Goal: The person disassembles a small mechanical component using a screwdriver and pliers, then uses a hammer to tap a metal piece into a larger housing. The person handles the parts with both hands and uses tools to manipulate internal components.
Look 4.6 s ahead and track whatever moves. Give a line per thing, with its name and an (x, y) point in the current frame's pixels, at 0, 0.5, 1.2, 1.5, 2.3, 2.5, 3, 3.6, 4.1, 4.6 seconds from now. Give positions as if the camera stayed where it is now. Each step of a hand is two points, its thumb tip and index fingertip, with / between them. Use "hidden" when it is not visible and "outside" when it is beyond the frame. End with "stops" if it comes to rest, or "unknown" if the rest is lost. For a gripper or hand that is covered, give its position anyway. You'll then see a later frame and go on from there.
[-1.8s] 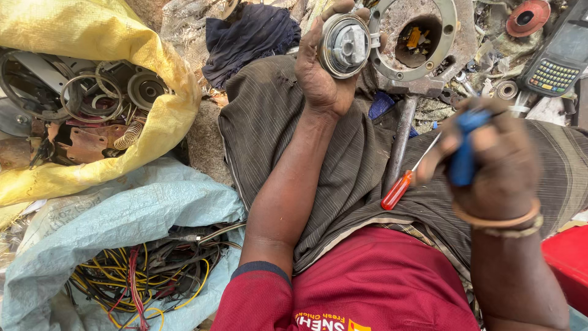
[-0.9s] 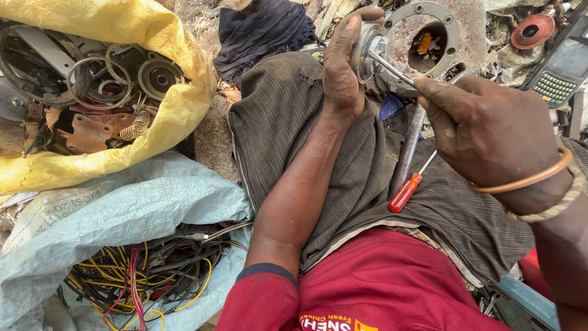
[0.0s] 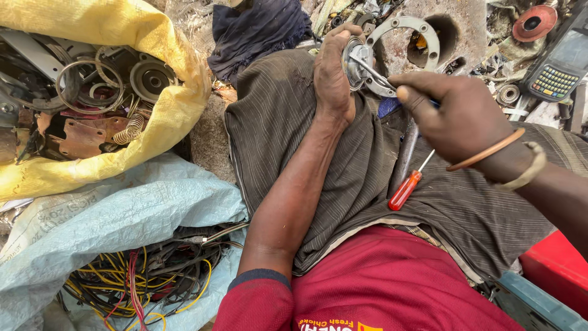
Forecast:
metal fuel cap with hinged ring: (357, 63) (355, 65) (360, 66) (355, 67) (356, 63) (346, 59) (341, 53) (328, 62) (319, 42) (317, 32)
blue-handled screwdriver: (401, 92) (389, 82) (393, 77) (383, 82) (390, 88) (386, 98) (348, 87) (396, 89) (365, 79) (345, 66)
left hand: (342, 36)/(358, 29) (335, 38)/(352, 30) (346, 39)/(358, 36) (341, 39)/(353, 31) (339, 35)/(354, 33) (329, 36)/(344, 29) (318, 27)/(334, 19) (314, 27)/(318, 9) (298, 7)/(311, 14) (293, 7)/(304, 13)
right hand: (395, 98)/(388, 81) (395, 91)/(387, 71) (414, 96)/(401, 80) (404, 110)/(384, 81) (389, 106)/(395, 91) (372, 96)/(375, 89) (348, 94)/(349, 112) (378, 97)/(388, 83) (353, 77)/(365, 74) (349, 71)/(347, 84)

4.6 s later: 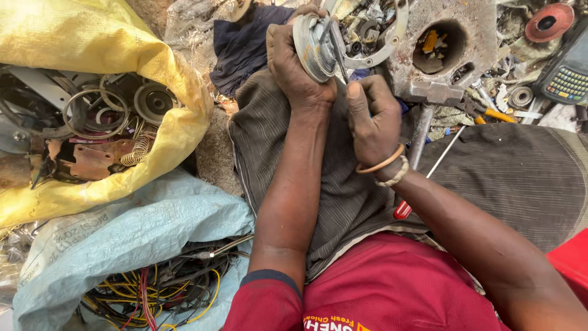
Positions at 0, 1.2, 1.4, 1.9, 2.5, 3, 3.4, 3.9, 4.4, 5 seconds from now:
metal fuel cap with hinged ring: (318, 47) (352, 57) (360, 63) (379, 53) (379, 43) (354, 35) (352, 48) (387, 38) (385, 37) (382, 60)
blue-handled screwdriver: (347, 81) (414, 73) (408, 74) (428, 39) (420, 20) (372, 78) (406, 98) (464, 81) (452, 72) (513, 23)
black rubber seal ring: hidden (307, 45) (322, 48) (346, 36) (343, 35) (308, 25) (328, 28) (352, 32) (349, 28) (446, 55)
left hand: (293, 23)/(304, 29) (331, 33)/(331, 25) (352, 46)/(346, 27) (373, 53)/outside (386, 54)/outside (328, 20)/outside (322, 27)/outside (390, 54)/outside (389, 54)/(359, 1) (370, 61)/(380, 31)
right hand: (351, 87)/(350, 98) (378, 70)/(397, 53) (366, 76)/(386, 52) (387, 41)/(403, 49) (395, 28)/(400, 52) (362, 89)/(379, 101) (400, 108)/(417, 110) (430, 91)/(441, 95) (408, 85)/(415, 83) (483, 50)/(487, 46)

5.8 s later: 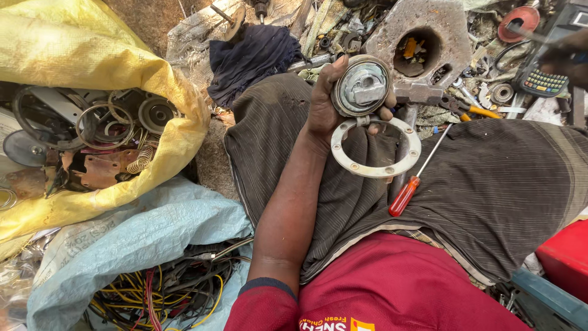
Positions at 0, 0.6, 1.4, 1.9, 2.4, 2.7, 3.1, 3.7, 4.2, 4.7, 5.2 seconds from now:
metal fuel cap with hinged ring: (362, 86) (365, 90) (365, 91) (364, 92) (369, 105) (371, 108) (402, 149) (390, 102) (392, 104) (386, 88) (381, 76)
blue-handled screwdriver: (556, 46) (474, 91) (448, 86) (448, 85) (468, 88) (443, 93) (372, 168) (416, 118) (408, 120) (459, 105) (353, 65)
thin flat silver washer ring: hidden hidden hidden hidden hidden hidden hidden hidden hidden (420, 106) (284, 127)
left hand: (337, 59)/(385, 71) (339, 62)/(389, 70) (342, 64)/(387, 69) (340, 67)/(387, 65) (355, 76)/(393, 97) (355, 71)/(396, 99) (430, 111)/(431, 125) (393, 74)/(392, 83) (394, 68)/(390, 85) (375, 55)/(403, 77) (361, 35)/(385, 44)
right hand: (528, 56)/(528, 57) (465, 105)/(449, 78) (473, 105)/(447, 78) (479, 101)/(448, 79) (487, 96)/(449, 83) (465, 104)/(442, 89) (412, 161)/(390, 136) (374, 123)/(413, 80) (386, 118)/(409, 82) (434, 101)/(431, 97) (327, 62)/(327, 59)

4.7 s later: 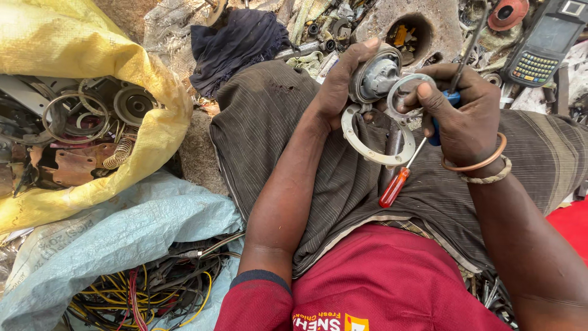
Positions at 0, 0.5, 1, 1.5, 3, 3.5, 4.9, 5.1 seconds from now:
metal fuel cap with hinged ring: (377, 76) (371, 64) (365, 50) (355, 64) (351, 65) (341, 66) (335, 104) (336, 88)
blue-handled screwdriver: (451, 94) (326, 62) (483, 88) (458, 108) (482, 59) stops
long red-handled screwdriver: (401, 178) (401, 178) (401, 178) (401, 178) hidden (513, 184) (491, 199) (499, 178)
thin flat silver washer ring: (411, 96) (271, 118) (105, 145) stops
left hand: (366, 41)/(394, 65) (351, 21)/(375, 31) (332, 20)/(388, 32) (321, 36)/(377, 45) (314, 44)/(368, 44) (306, 55)/(345, 32) (311, 87)/(339, 71) (311, 71)/(340, 53)
right hand: (425, 90)/(422, 85) (316, 47)/(315, 44) (464, 85)/(480, 58) (444, 115)/(458, 93) (562, 219)/(572, 198) (521, 211)/(525, 179) (497, 228)/(493, 199) (508, 197)/(503, 169)

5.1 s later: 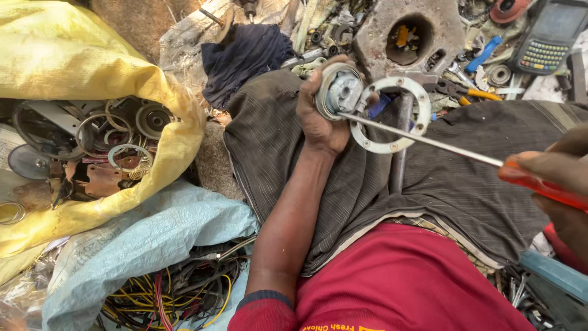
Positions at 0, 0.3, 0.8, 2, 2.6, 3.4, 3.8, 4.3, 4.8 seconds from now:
metal fuel cap with hinged ring: (340, 91) (342, 89) (338, 82) (333, 77) (336, 79) (334, 78) (333, 77) (352, 84) (365, 97)
long red-handled screwdriver: (510, 169) (488, 172) (507, 145) (492, 80) (496, 72) (505, 75) outside (454, 63) outside
left hand: (314, 77)/(341, 58) (320, 77)/(346, 58) (311, 70)/(338, 52) (303, 68)/(331, 47) (305, 70)/(335, 46) (303, 68)/(332, 47) (304, 65)/(334, 44) (326, 65)/(349, 33) (350, 63)/(382, 70)
right hand: (520, 187)/(513, 159) (512, 191)/(515, 159) (519, 155)/(517, 136) (390, 101)/(411, 76) (385, 109)/(407, 76) (388, 101)/(402, 68) (566, 65)/(545, 64) (440, 82)/(418, 84) (480, 25)/(475, 26)

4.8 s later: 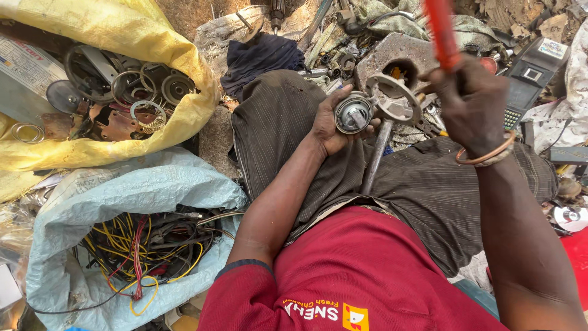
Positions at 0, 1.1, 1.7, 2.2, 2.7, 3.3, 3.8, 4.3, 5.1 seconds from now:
metal fuel cap with hinged ring: (354, 114) (346, 104) (346, 102) (347, 101) (345, 102) (341, 97) stops
long red-handled screwdriver: (447, 57) (455, 142) (454, 145) (450, 157) (439, 151) (446, 129) (432, 98) (428, 91) (423, 90)
left hand: (346, 83)/(371, 96) (332, 82)/(354, 81) (330, 81)/(352, 80) (331, 81)/(350, 80) (333, 80)/(347, 81) (322, 75)/(346, 76) (321, 74)/(348, 76) (323, 74)/(351, 76) (323, 75)/(356, 75)
right hand: (441, 72)/(440, 74) (483, 159)/(496, 149) (482, 159)/(505, 152) (477, 182)/(480, 162) (451, 176)/(440, 144) (475, 140)/(487, 126) (404, 98)/(424, 85) (376, 104)/(389, 77) (369, 97)/(384, 75)

